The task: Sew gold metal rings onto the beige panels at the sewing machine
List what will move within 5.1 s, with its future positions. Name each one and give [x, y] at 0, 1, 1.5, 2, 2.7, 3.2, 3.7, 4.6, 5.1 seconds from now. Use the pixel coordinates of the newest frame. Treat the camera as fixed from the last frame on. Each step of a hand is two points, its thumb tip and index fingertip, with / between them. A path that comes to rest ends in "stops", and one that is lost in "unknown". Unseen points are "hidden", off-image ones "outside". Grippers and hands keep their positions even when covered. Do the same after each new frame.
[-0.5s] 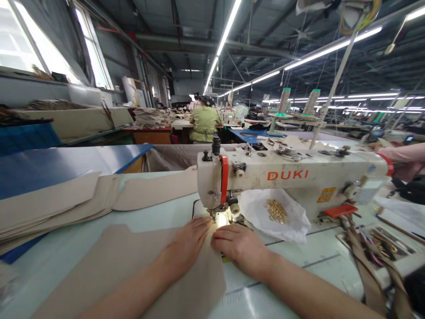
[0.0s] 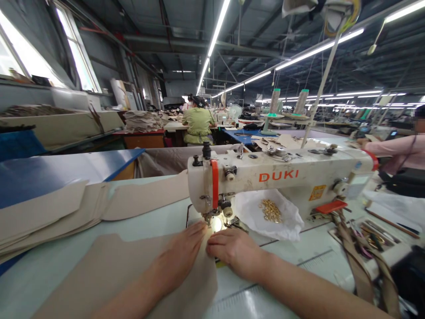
beige fabric panel: [136, 278] [137, 279] outside outside [148, 198] [136, 204] stops
beige fabric panel: [39, 207] [39, 207] [39, 207] [39, 207] [39, 207] outside outside outside outside
left hand: [199, 242]/[211, 232] [203, 238]/[211, 229] [187, 265]/[199, 245] [17, 316]/[57, 304] [171, 208]/[162, 199] [64, 221]/[52, 216] unknown
right hand: [210, 257]/[210, 257] [211, 253]/[209, 252] [198, 281]/[196, 281] [202, 271]/[191, 264] [204, 265]/[193, 268] [203, 268]/[193, 272] [202, 271]/[194, 272] [183, 303]/[172, 293] [185, 300]/[177, 286]

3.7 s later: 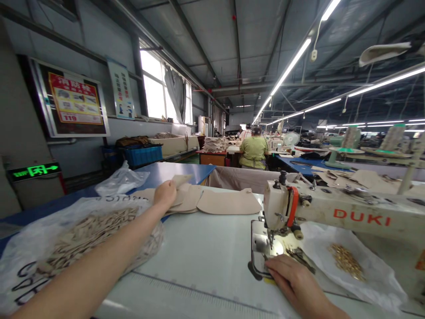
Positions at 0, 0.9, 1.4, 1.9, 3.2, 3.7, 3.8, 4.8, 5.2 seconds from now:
beige fabric panel: [174, 215] [200, 277] [206, 289] [206, 289] [206, 257] stops
right hand: [272, 271]/[264, 269] [256, 290]/[247, 277] [256, 289]/[249, 275] [256, 287]/[249, 275] [334, 246]/[333, 254] [323, 239]/[326, 240] [328, 243]/[330, 246] [270, 264]/[267, 256] [266, 259]/[267, 259]

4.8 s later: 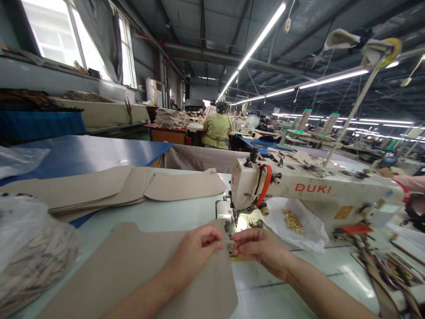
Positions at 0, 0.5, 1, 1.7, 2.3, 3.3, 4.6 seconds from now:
gold metal ring: [232, 241] [232, 241] [233, 245] [223, 243] stops
left hand: [224, 247]/[222, 245] [224, 248]/[222, 245] [228, 249]/[222, 244] [225, 242]/[219, 239] [231, 241]/[221, 241] [225, 242]/[217, 243] [225, 241]/[224, 246]
right hand: [236, 251]/[232, 241] [232, 246]/[232, 244] [234, 245]/[236, 240] [223, 244]/[227, 243] [223, 241]/[228, 241] [229, 238]/[228, 246] [228, 242]/[228, 244]

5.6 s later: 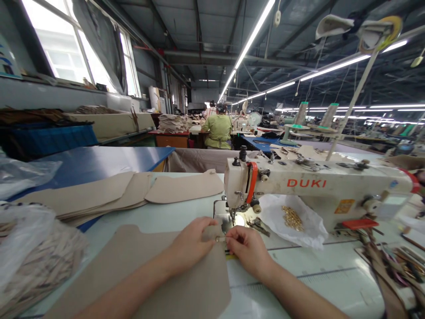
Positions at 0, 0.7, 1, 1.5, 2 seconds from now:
beige fabric panel: [146, 273] [146, 282] [148, 282] [149, 278] [153, 276]
left hand: [209, 240]/[217, 228] [211, 242]/[216, 235] [219, 238]/[220, 247] stops
right hand: [229, 241]/[226, 246] [218, 239]/[223, 240] [224, 239]/[224, 241] [233, 239]/[228, 242] [228, 265]/[228, 262]

